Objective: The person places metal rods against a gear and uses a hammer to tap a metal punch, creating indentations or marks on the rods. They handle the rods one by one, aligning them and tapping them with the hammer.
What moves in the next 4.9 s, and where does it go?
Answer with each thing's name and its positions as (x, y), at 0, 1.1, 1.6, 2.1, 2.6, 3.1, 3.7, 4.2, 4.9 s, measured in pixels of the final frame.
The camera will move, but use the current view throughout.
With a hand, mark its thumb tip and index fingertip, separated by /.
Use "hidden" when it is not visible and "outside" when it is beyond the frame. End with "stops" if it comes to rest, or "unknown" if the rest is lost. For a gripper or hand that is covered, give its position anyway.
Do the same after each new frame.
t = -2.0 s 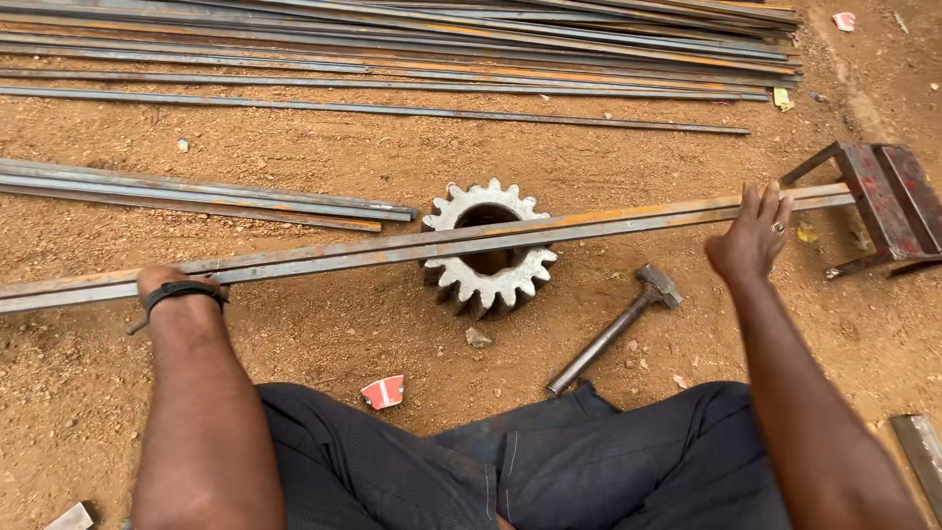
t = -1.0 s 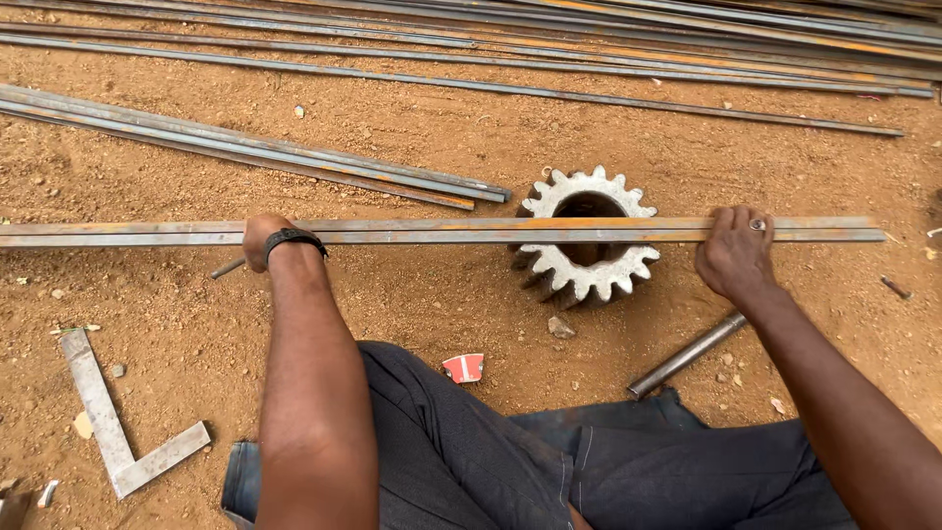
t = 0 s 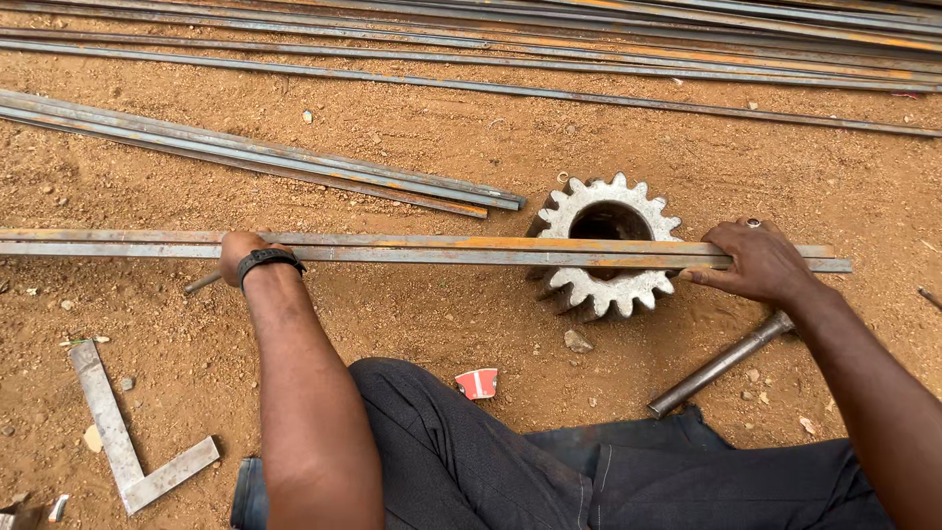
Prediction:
steel hammer: (736, 353) (736, 353) (731, 349) (776, 375) (664, 378) (663, 373) (674, 380) (640, 415) (651, 418)
dark metal punch: (215, 277) (220, 271) (363, 139) (526, 180) (525, 181) (522, 183) (543, 200) (532, 190) (550, 199)
left hand: (240, 248)/(248, 253) (232, 245)/(251, 250) (402, 139)/(389, 138) (542, 199)/(531, 188) (538, 202)/(529, 191) (537, 204)/(530, 192) (545, 216)/(535, 197) (543, 213)/(533, 199) (550, 219)/(539, 204)
right hand: (689, 279)/(711, 254) (674, 277)/(718, 258) (687, 352)/(742, 341) (764, 364)/(756, 372) (638, 390)/(652, 395) (635, 388)/(651, 392) (655, 388)/(660, 401) (627, 440)/(630, 434) (639, 438)/(639, 438)

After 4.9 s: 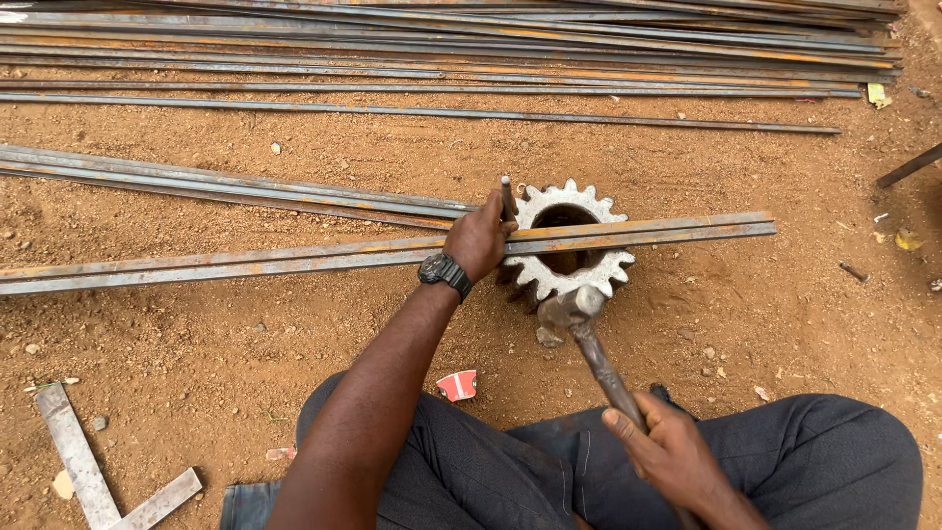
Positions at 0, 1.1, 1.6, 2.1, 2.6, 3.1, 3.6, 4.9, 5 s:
pair of rusty square metal rods: (390, 253) (390, 253) (390, 253) (390, 253) (390, 253) (390, 253) (390, 253) (317, 267) (298, 273)
steel hammer: (618, 395) (641, 357) (642, 353) (643, 355) (669, 307) (623, 264) (680, 392) (594, 359) (594, 359)
dark metal punch: (509, 203) (494, 194) (491, 194) (493, 193) (516, 216) (510, 217) (475, 193) (321, 230) (305, 236)
left hand: (511, 222)/(500, 209) (507, 217)/(499, 202) (507, 220)/(500, 203) (507, 221)/(498, 206) (517, 234)/(509, 224) (507, 230)/(505, 224) (482, 237)/(471, 193) (329, 295)/(322, 256) (313, 303)/(305, 262)
right hand: (610, 416)/(611, 419) (625, 361)/(634, 383) (623, 361)/(632, 384) (623, 363)/(630, 385) (661, 327)/(666, 352) (617, 267)/(632, 288) (666, 381)/(663, 396) (592, 232)/(584, 214) (576, 231)/(568, 212)

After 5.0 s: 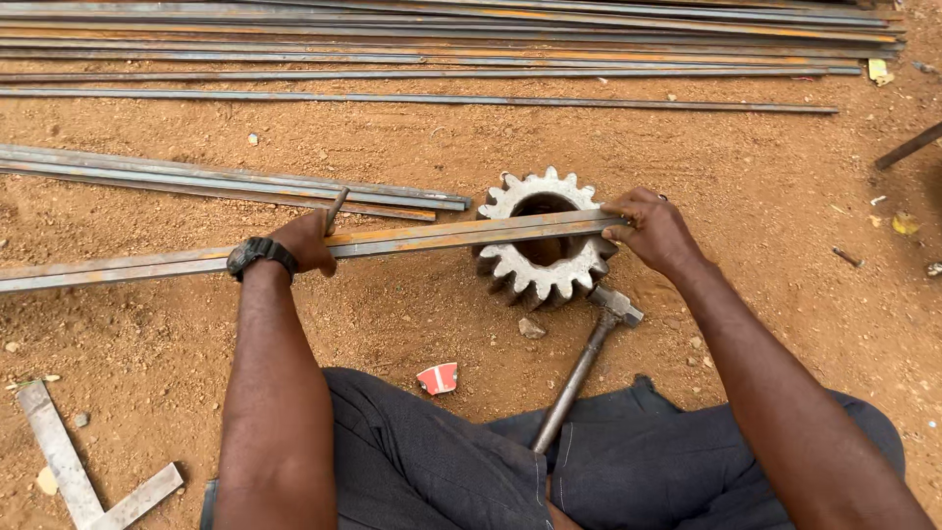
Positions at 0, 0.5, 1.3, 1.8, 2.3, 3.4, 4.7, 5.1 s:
pair of rusty square metal rods: (324, 247) (300, 238) (312, 230) (352, 225) (345, 225) (339, 230) stops
steel hammer: (583, 365) (583, 365) (583, 365) (583, 365) (583, 365) (719, 352) (687, 342) (681, 341)
dark metal punch: (334, 212) (377, 208) (386, 200) (469, 200) (462, 197) (525, 182) (529, 189) (538, 195)
left hand: (333, 278)/(332, 237) (364, 246)/(364, 217) (383, 259)/(377, 216) (459, 260)/(457, 221) (464, 254)/(457, 200) (543, 196)/(532, 190) (547, 204)/(541, 195) (552, 214)/(546, 197)

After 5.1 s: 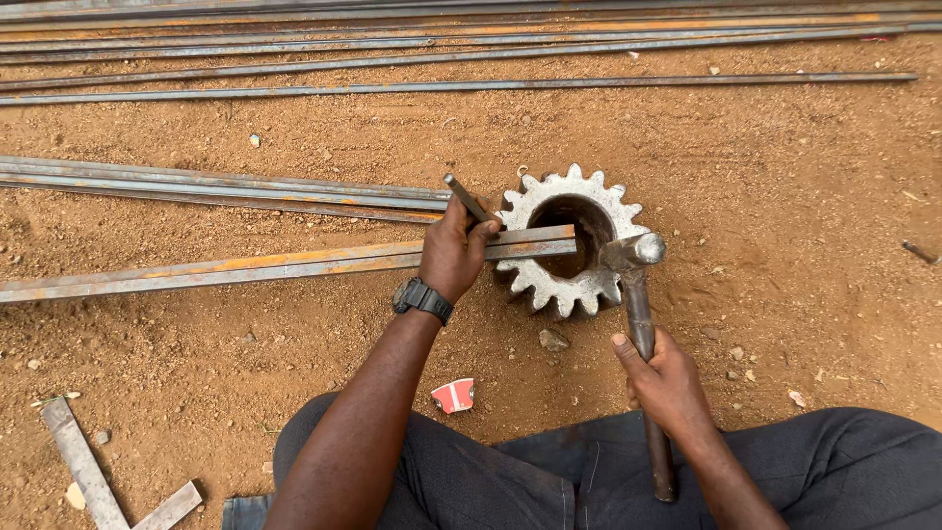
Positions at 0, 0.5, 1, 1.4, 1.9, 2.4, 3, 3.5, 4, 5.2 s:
pair of rusty square metal rods: (291, 265) (291, 265) (291, 265) (291, 265) (291, 265) (291, 265) (291, 265) (291, 265) (291, 265) (329, 290)
steel hammer: (645, 350) (670, 295) (660, 283) (663, 359) (658, 362) (659, 361) (889, 226) (704, 303) (713, 302) (719, 289)
dark metal punch: (473, 205) (502, 210) (500, 215) (472, 198) (469, 202) (473, 204) (506, 226) (487, 201) (297, 192) (481, 192)
left hand: (491, 224)/(482, 205) (500, 229)/(495, 217) (489, 234)/(488, 215) (490, 226)/(485, 214) (487, 227)/(483, 216) (492, 232)/(486, 216) (490, 247)/(500, 231) (487, 225)/(480, 206) (327, 182)/(315, 178) (461, 234)/(461, 214)
right hand: (618, 345)/(627, 349) (648, 321)/(649, 321) (600, 286)/(619, 300) (632, 355)/(647, 380) (630, 354)/(639, 378) (630, 355)/(637, 380) (744, 392)/(717, 378) (661, 310)/(669, 330) (694, 307)/(719, 279) (564, 289)/(562, 268)

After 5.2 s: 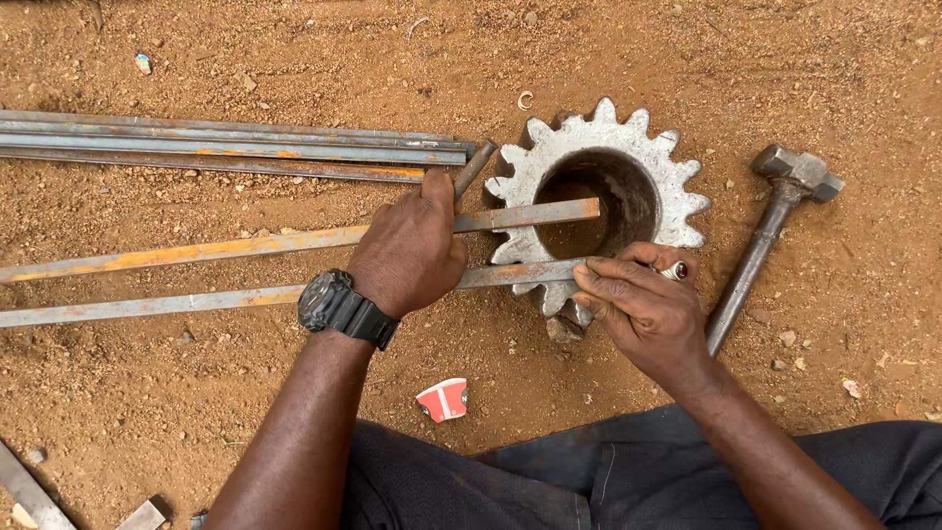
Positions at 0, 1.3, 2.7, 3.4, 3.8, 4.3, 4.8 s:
pair of rusty square metal rods: (302, 268) (264, 262) (243, 195) stops
steel hammer: (761, 247) (761, 247) (695, 326) (693, 333) (690, 347) outside (689, 382)
dark metal punch: (468, 174) (442, 177) (446, 207) (445, 212) (489, 218) (503, 233) (461, 224)
left hand: (444, 233)/(443, 206) (474, 211)/(455, 200) (476, 235)/(468, 217) (474, 242)/(467, 221) (499, 246)/(487, 229) (488, 254)/(497, 236) (461, 250)/(452, 212)
right hand: (578, 302)/(576, 277) (568, 328)/(568, 284) (677, 386)/(686, 402) (668, 379)/(677, 387) (670, 387)/(675, 394) outside (679, 398)/(683, 422)

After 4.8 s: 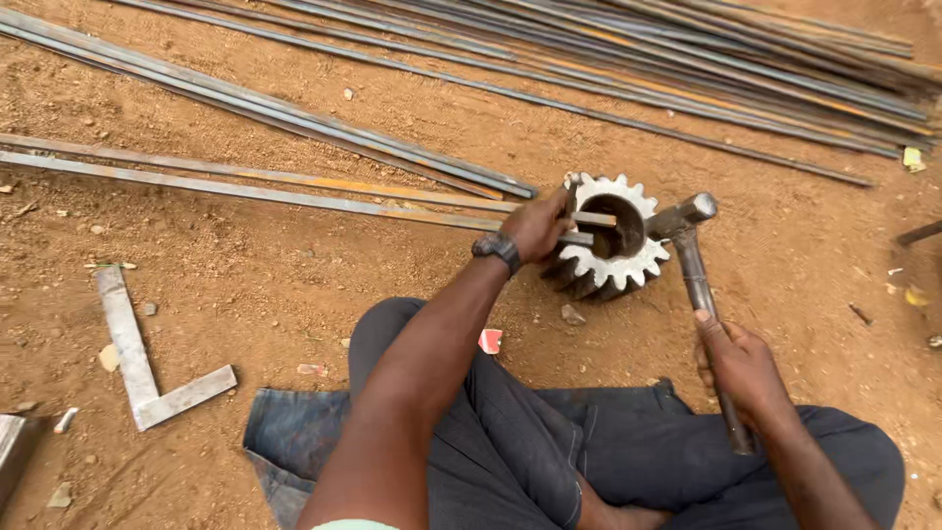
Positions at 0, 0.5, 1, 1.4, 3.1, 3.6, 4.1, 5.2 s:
pair of rusty square metal rods: (306, 190) (306, 190) (281, 187) (248, 196) (243, 84) (353, 96) stops
steel hammer: (704, 309) (689, 306) hidden hidden (696, 267) stops
dark metal punch: (570, 199) (291, 151) (259, 217) (236, 234) (299, 163) (292, 154) (347, 107) (460, 74)
long thin gray metal rods: (493, 88) (493, 88) (493, 88) (493, 88) (493, 88) (493, 88) (493, 88) (536, 71)
left hand: (565, 215)/(565, 192) (319, 141)/(317, 140) (257, 194)/(288, 200) (242, 209)/(266, 212) (305, 133)/(313, 145) (301, 123)/(303, 123) (362, 83)/(346, 96) (487, 67)/(481, 79)
right hand: (698, 315)/(694, 343) (666, 310)/(700, 289) (556, 248)/(572, 210) (538, 264)/(553, 238) (486, 182)/(509, 153) unknown

